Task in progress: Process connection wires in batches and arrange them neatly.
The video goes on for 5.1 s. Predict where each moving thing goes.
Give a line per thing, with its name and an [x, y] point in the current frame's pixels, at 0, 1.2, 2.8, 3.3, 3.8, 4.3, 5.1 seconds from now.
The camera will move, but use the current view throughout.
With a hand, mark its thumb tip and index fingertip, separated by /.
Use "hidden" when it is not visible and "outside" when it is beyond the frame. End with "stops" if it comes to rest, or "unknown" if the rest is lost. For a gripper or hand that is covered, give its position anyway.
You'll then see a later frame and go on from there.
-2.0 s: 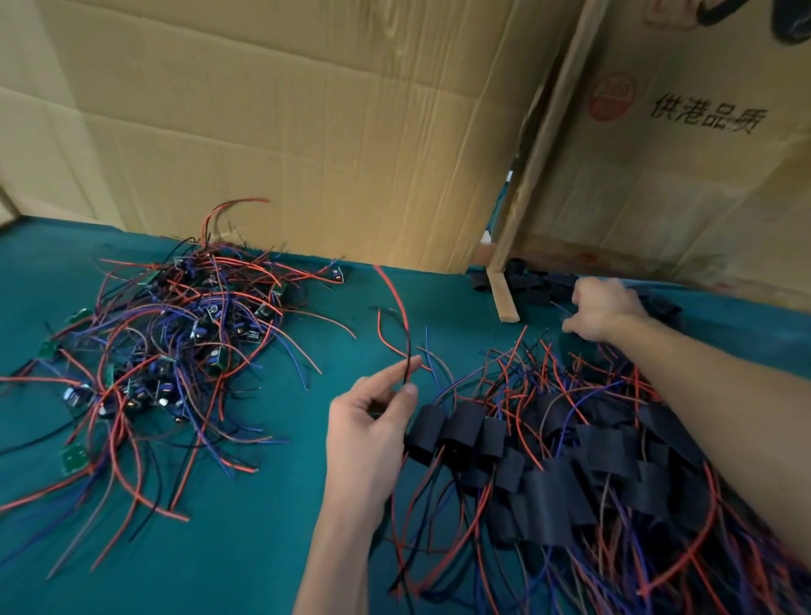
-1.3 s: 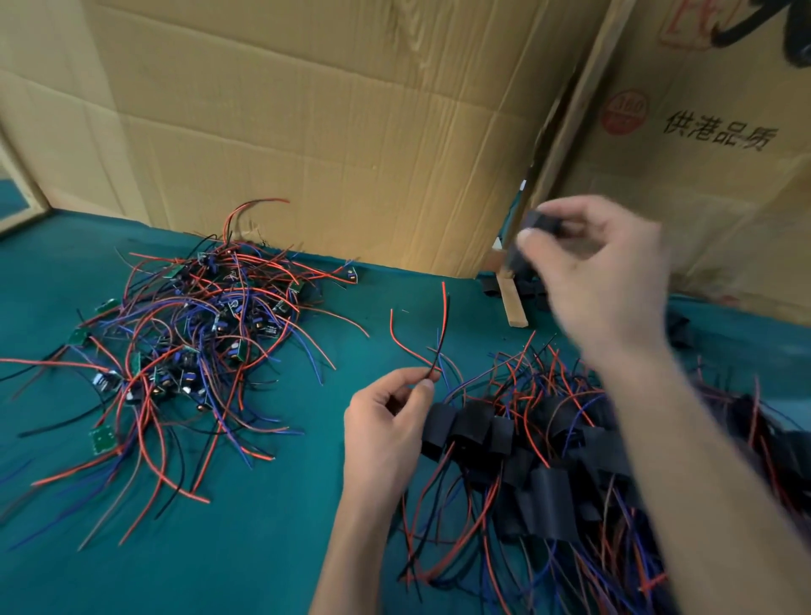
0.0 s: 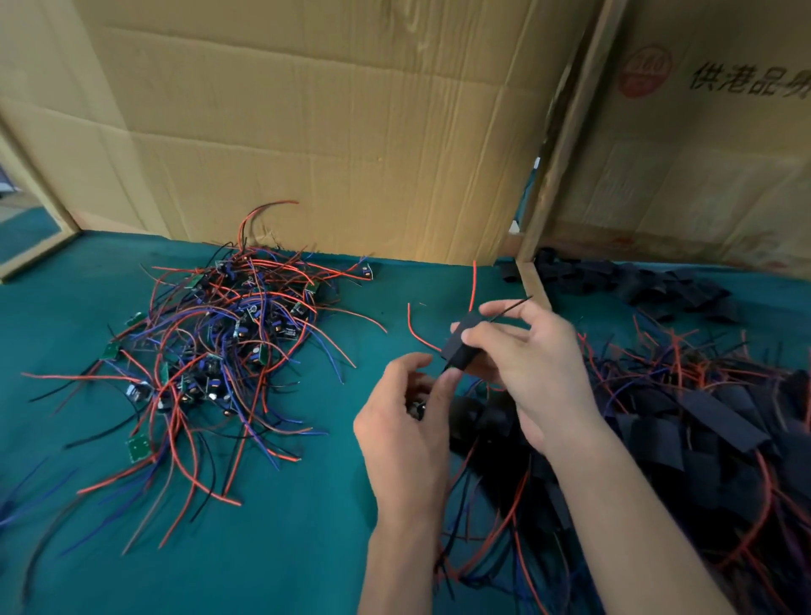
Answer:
small circuit board with wires: [417, 407] [438, 392] hidden hidden hidden hidden hidden
black sleeve: [464, 342] [459, 361] hidden hidden hidden hidden hidden
small circuit board with wires: hidden hidden [314, 384] [417, 388] [449, 409] [450, 414] [443, 409]
left hand: [450, 369]/[436, 362] [435, 386]/[439, 385] [421, 388]/[437, 372] [409, 362]/[434, 352] [446, 366]/[472, 372] [457, 373]/[483, 375] [453, 370]/[471, 374]
right hand: [463, 334]/[477, 313] [452, 354]/[463, 336] [381, 343]/[382, 348] [486, 500]/[487, 499] [614, 286]/[609, 261] [620, 317]/[614, 304] [599, 305]/[616, 266]

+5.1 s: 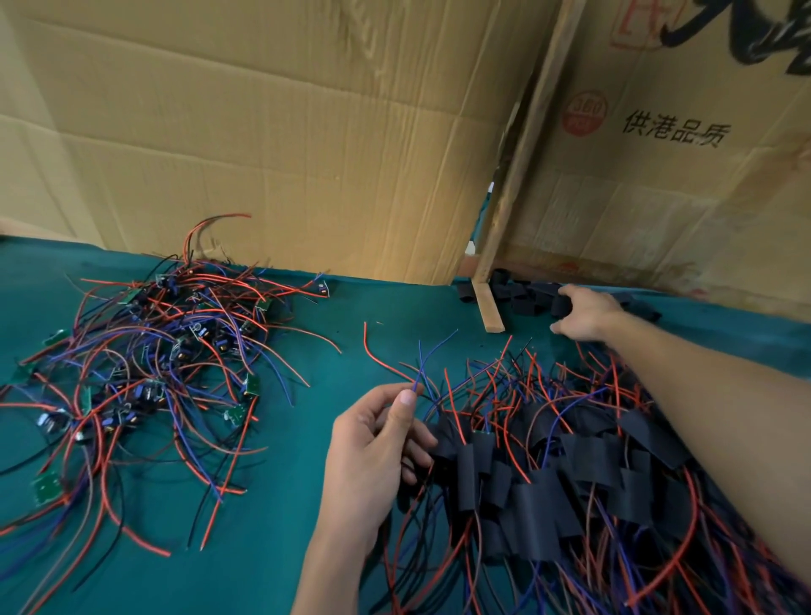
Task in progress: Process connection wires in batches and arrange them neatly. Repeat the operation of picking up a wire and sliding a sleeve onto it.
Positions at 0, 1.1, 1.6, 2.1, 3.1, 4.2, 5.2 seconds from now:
small circuit board with wires: [395, 434] [372, 431] [380, 430] [384, 434] [412, 419] [415, 417] [418, 404]
black sleeve: [561, 306] [396, 382] [409, 394] [510, 328] [454, 370] [427, 402] [419, 399]
left hand: [405, 393]/[424, 396] [385, 379]/[396, 381] [399, 388]/[394, 393] [408, 392]/[404, 393] [400, 431]/[409, 398] [419, 414]/[413, 410] [408, 414]/[416, 418]
right hand: [549, 326]/[564, 289] [400, 402]/[394, 372] [409, 431]/[409, 393] [501, 299]/[512, 327] [443, 344]/[483, 326] [401, 364]/[440, 377] [393, 368]/[426, 391]

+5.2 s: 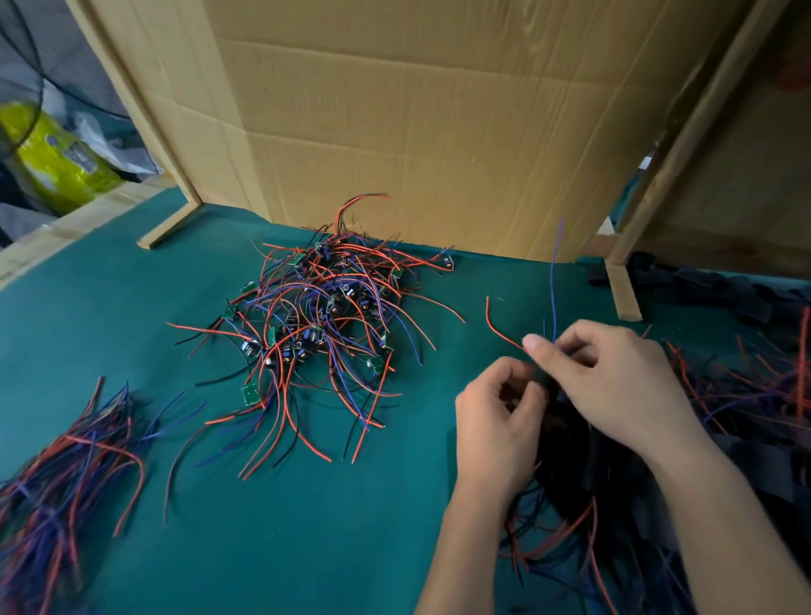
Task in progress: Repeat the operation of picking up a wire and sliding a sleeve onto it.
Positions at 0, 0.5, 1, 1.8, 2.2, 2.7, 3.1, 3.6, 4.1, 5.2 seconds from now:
small circuit board with wires: [384, 342] [386, 337] [471, 287] [513, 394] [508, 398] [510, 401] [502, 394] [507, 397] [523, 412] [522, 410]
black sleeve: hidden hidden hidden hidden [755, 315] [720, 222] [519, 341] [540, 329] [659, 271] [685, 295]
right hand: [527, 340]/[557, 367] [382, 346]/[369, 337] [469, 279]/[474, 264] [702, 286]/[694, 274] [738, 330]/[757, 299] [737, 200]/[736, 207] [508, 352]/[503, 325] [527, 344]/[531, 307] [663, 263]/[689, 246] [688, 286]/[700, 283]

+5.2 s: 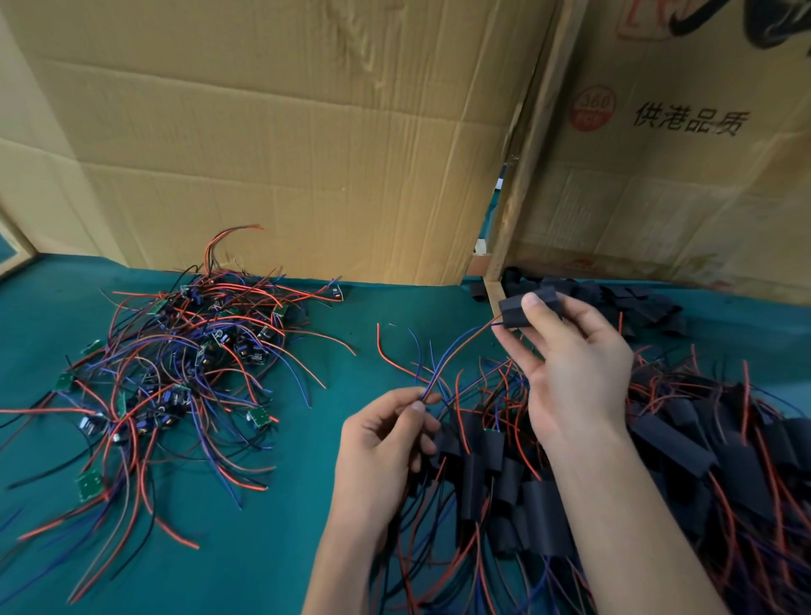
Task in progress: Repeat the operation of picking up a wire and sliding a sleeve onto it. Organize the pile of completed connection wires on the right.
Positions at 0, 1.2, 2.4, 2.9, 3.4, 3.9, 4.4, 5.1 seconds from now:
small circuit board with wires: [409, 437] [416, 411] [446, 370] hidden hidden hidden hidden hidden
black sleeve: [530, 308] [425, 382] [455, 355] [462, 435] stops
small circuit board with wires: [257, 417] [257, 417] [257, 417] [247, 424] [321, 344] [390, 410] [410, 435] [405, 436]
left hand: [417, 406]/[440, 399] [419, 422]/[410, 372] [403, 393]/[405, 399] unknown
right hand: [525, 302]/[534, 299] [412, 380]/[421, 358] [418, 361]/[429, 344] [247, 415]/[238, 408] [307, 338]/[303, 331] [414, 366]/[422, 371] [604, 340]/[626, 340] [484, 289]/[491, 277]

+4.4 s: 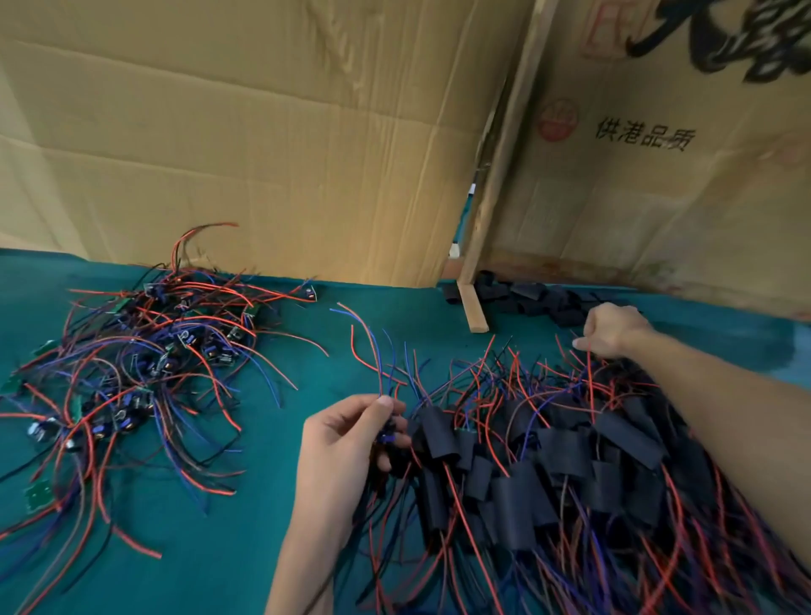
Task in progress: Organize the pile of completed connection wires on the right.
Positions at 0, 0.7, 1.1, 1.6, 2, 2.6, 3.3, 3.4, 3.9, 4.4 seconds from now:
small circuit board with wires: [385, 435] [380, 436] [387, 436] [390, 443] [390, 445] [369, 415] [355, 414] [355, 414] [371, 388] [372, 389]
black sleeve: hidden [473, 299] [466, 313] [468, 319] [465, 327] [380, 385] [365, 392] [367, 395] [389, 375] [394, 381]
left hand: [385, 402]/[403, 414] [388, 399]/[408, 387] [403, 410]/[423, 398] [409, 420]/[428, 417] [410, 426]/[428, 430] [363, 435]/[372, 377] [366, 438]/[336, 342] [367, 436]/[337, 343] [372, 404]/[370, 390] [372, 404]/[373, 387]
right hand: [572, 340]/[592, 341] [459, 289]/[466, 278] [473, 297]/[481, 293] [470, 311]/[480, 310] [469, 316]/[473, 314] [368, 386]/[400, 323] [358, 372]/[386, 344] [361, 378]/[386, 345] [388, 358]/[409, 328] [383, 359]/[399, 326]

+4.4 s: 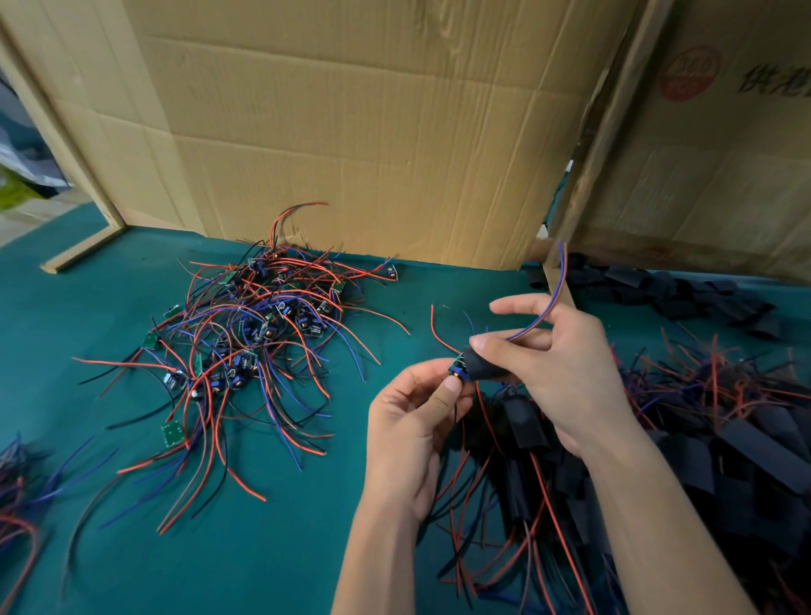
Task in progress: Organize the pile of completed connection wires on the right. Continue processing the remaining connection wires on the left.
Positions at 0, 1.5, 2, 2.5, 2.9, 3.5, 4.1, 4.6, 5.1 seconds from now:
small circuit board with wires: hidden hidden [326, 321] [325, 313] [373, 322] [482, 371] [511, 374] [474, 415] [481, 432]
left hand: [461, 384]/[461, 367] [458, 406]/[486, 373] unknown
right hand: [473, 340]/[492, 306] [601, 262]/[599, 237] [339, 323]/[318, 312] [372, 300]/[364, 296] [430, 349]/[424, 340] [464, 347]/[466, 352] [500, 354]/[499, 350] [562, 288]/[571, 297] [649, 312]/[668, 303]

